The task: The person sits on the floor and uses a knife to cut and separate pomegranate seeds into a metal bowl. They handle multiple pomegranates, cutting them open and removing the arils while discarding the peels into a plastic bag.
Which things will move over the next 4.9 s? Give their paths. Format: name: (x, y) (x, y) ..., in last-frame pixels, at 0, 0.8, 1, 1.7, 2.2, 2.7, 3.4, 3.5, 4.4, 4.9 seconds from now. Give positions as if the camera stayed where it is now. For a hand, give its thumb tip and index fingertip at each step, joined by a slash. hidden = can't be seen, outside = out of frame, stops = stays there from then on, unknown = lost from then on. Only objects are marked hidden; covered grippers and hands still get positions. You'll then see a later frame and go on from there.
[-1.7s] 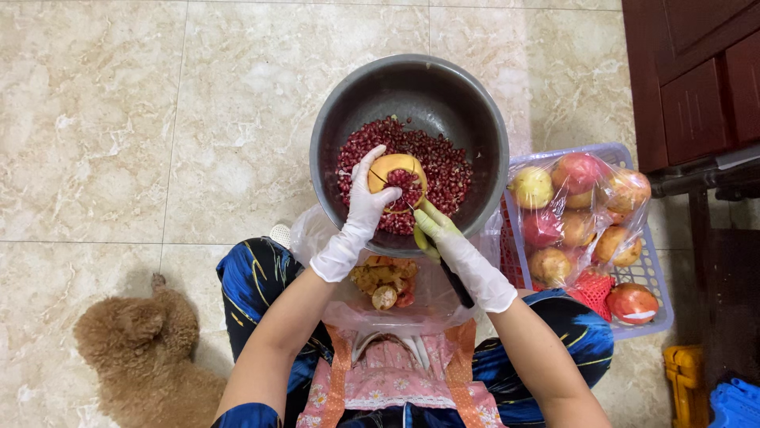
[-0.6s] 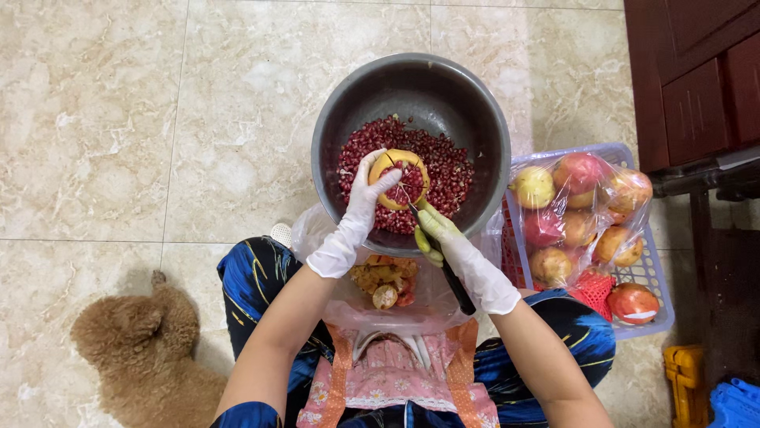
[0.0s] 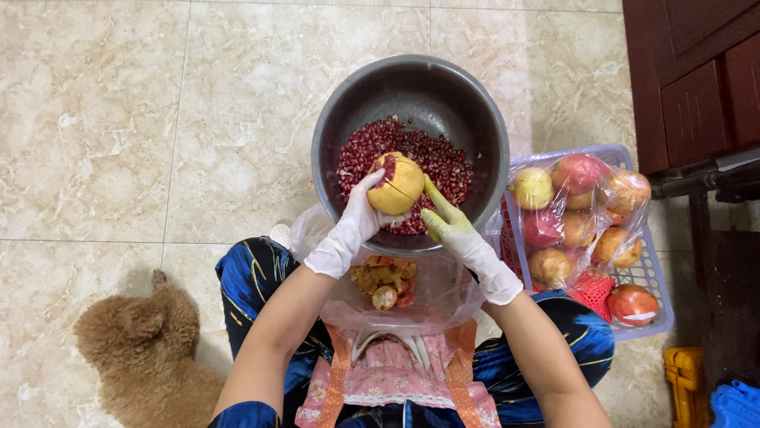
yellow scored pomegranate: (395, 183) (401, 176) (400, 179) (400, 180) (407, 191) (411, 196) (411, 197) (413, 200) (404, 171) (403, 172)
black-handled knife: (463, 262) (444, 257) (454, 261) (446, 251) (434, 242) (448, 242) (457, 241) (457, 240) (428, 199) (399, 213)
left hand: (380, 171)/(399, 177) (408, 187)/(380, 149) (405, 186)/(384, 150) (398, 177)/(384, 162) (406, 186)/(395, 169) (405, 180)/(400, 173) (391, 171)/(403, 176) (406, 194)/(405, 181) (404, 178)/(401, 173) (387, 173)/(397, 166)
right hand: (423, 215)/(426, 180) (423, 210)/(419, 190) (417, 214)/(422, 184) (427, 187)/(433, 177) (424, 174)/(413, 179) (420, 185)/(419, 173) (441, 177)/(422, 180) (435, 177)/(419, 179) (425, 234)/(415, 206) (404, 226)/(399, 220)

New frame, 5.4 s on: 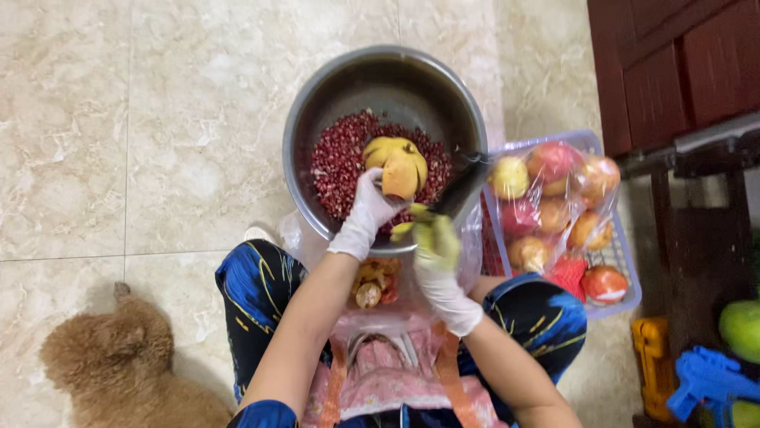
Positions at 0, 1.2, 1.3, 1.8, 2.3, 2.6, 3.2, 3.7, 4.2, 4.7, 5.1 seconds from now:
yellow scored pomegranate: (394, 166) (395, 166) (394, 163) (395, 165) (393, 157) (391, 158) (389, 166) (380, 170) (380, 161) (385, 163) (387, 157)
black-handled knife: (449, 196) (406, 200) (410, 199) (441, 195) (428, 171) (452, 165) (464, 164) (409, 190) (409, 195) (421, 197) (400, 197)
left hand: (379, 167)/(398, 166) (386, 169)/(399, 162) (384, 166)/(398, 159) (401, 180)/(402, 166) (373, 165)/(385, 164) (375, 170)/(381, 166) (379, 175)/(385, 165) (363, 166)/(379, 149) (374, 166)/(384, 163) (379, 166)/(391, 161) (381, 161)/(391, 157)
right hand: (418, 221)/(412, 216) (421, 224)/(415, 219) (413, 222)/(405, 223) (420, 222)/(413, 216) (426, 216)/(420, 211) (433, 213)/(435, 204) (438, 213)/(431, 215) (421, 213)/(414, 217) (423, 217)/(414, 214) (417, 226)/(407, 223) (411, 222)/(401, 222)

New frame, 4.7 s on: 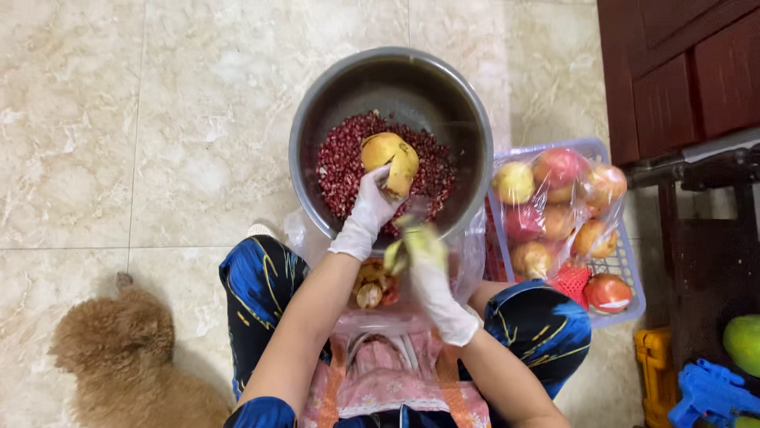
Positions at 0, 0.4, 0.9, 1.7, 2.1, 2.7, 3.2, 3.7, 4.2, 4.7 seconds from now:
black-handled knife: (425, 196) (404, 196) (401, 197) (462, 181) (414, 184) (412, 184) (413, 181) (438, 179) (433, 161) (429, 160)
left hand: (383, 164)/(395, 159) (386, 159)/(396, 155) (387, 165)/(397, 161) (394, 170)/(396, 160) (404, 163)/(404, 160) (381, 160)/(395, 149) (394, 157)/(402, 155) (403, 161)/(396, 152) stops
right hand: (420, 226)/(410, 222) (414, 222)/(405, 221) (410, 221)/(399, 220) (432, 216)/(419, 213) (417, 207)/(407, 210) (415, 209)/(408, 215) (416, 211)/(408, 217) (439, 207)/(427, 204) (425, 188)/(419, 187) (428, 186)/(422, 185)

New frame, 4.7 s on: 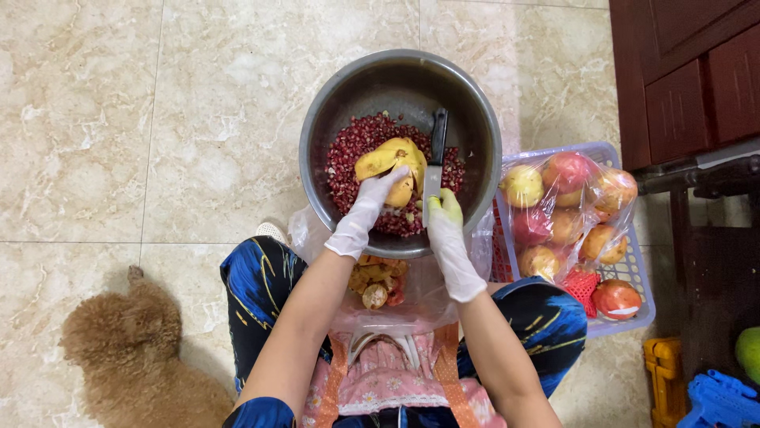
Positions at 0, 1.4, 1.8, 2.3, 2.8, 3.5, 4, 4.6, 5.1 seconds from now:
yellow scored pomegranate: (393, 169) (401, 157) (399, 162) (401, 159) (401, 159) (399, 163) (394, 157) (388, 152) (384, 155)
black-handled knife: (433, 166) (455, 181) (411, 201) (449, 193) (445, 182) (413, 203) (474, 159) (412, 189) (397, 202)
left hand: (405, 171)/(398, 171) (391, 181)/(400, 175) (391, 181)/(405, 177) (389, 176)/(400, 173) (390, 171)/(400, 174) (386, 170)/(395, 169) (385, 167)/(392, 160) (391, 166)/(390, 156) (374, 162)/(391, 163)
right hand: (432, 192)/(426, 191) (426, 233)/(418, 233) (412, 228)/(406, 230) (423, 227)/(415, 227) (435, 224)/(427, 220) (422, 221)/(416, 222) (445, 214)/(440, 213) (416, 219)/(407, 221) (401, 229)/(394, 231)

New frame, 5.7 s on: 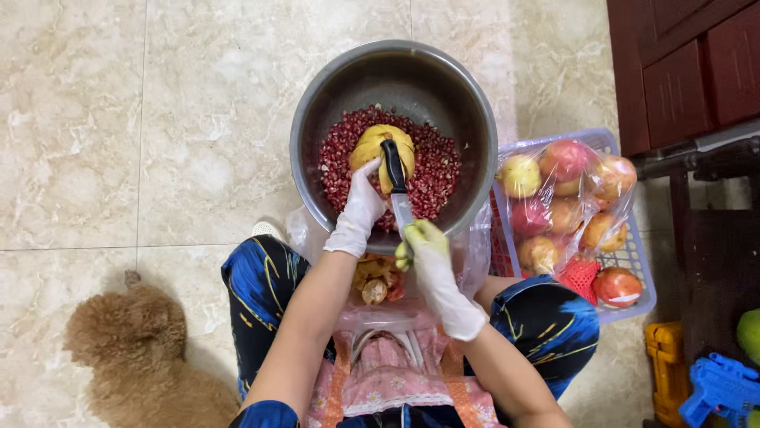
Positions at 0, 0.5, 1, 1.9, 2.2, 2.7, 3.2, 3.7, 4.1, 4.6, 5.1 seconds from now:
yellow scored pomegranate: (382, 155) (383, 156) (382, 149) (398, 154) (403, 165) (410, 165) stops
black-handled knife: (400, 196) (405, 204) (440, 174) (453, 169) (428, 177) (431, 178) (441, 171) (462, 217) (459, 221) (471, 211) (469, 211)
white pomegranate pith piece: hidden hidden (391, 208) (391, 208) (391, 208) (389, 198) (387, 190) (401, 201) (399, 205) stops
left hand: (377, 160)/(387, 155) (380, 172)/(388, 165) (382, 171)/(391, 166) (394, 175)/(394, 166) (378, 185)/(386, 157) (372, 211)/(373, 206) (372, 201)/(382, 171) (395, 213)/(401, 200) (398, 213)/(400, 203) stops
right hand: (406, 222)/(398, 225) (418, 220)/(408, 221) (423, 222)/(415, 228) (433, 206)/(423, 204) (437, 200)/(431, 203) (443, 198)/(434, 204) (449, 197)/(441, 201) (417, 208)/(426, 206) (413, 210)/(424, 211) (426, 203)/(429, 201) (427, 202)/(426, 202)

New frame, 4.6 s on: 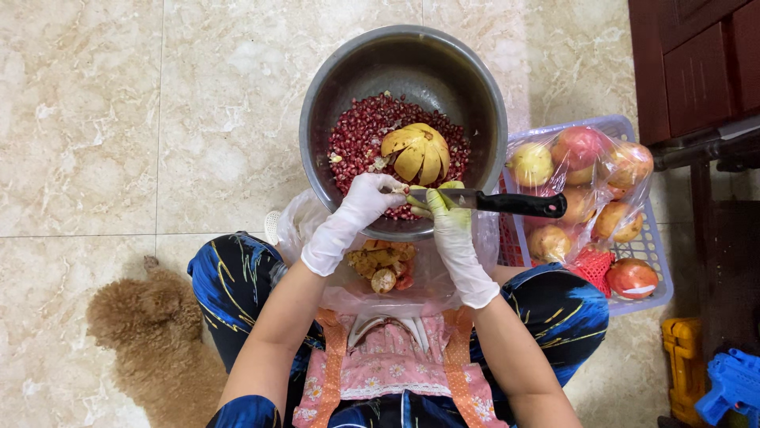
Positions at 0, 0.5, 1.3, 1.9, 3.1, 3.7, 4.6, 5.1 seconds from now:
yellow scored pomegranate: (416, 152) (416, 152) (410, 148) (412, 145) (416, 145) (414, 144) (394, 143) (390, 148)
black-handled knife: (477, 200) (475, 199) (486, 152) (458, 158) (465, 164) (469, 168) (474, 146) (417, 176)
white pomegranate pith piece: (398, 190) (396, 191) (386, 240) (380, 271) stops
left hand: (403, 201)/(404, 190) (400, 200)/(400, 191) (439, 161)/(415, 167) (400, 147)/(414, 149) (410, 169)/(418, 164) (411, 171)/(425, 159) (385, 153)/(393, 141) (386, 159)/(392, 151)
right hand: (430, 191)/(434, 190) (432, 191)/(431, 190) (451, 187)/(457, 183) (437, 199)/(434, 199) (431, 211)/(427, 212) (437, 207)/(432, 206) (446, 194)/(436, 191) (417, 202)/(410, 205)

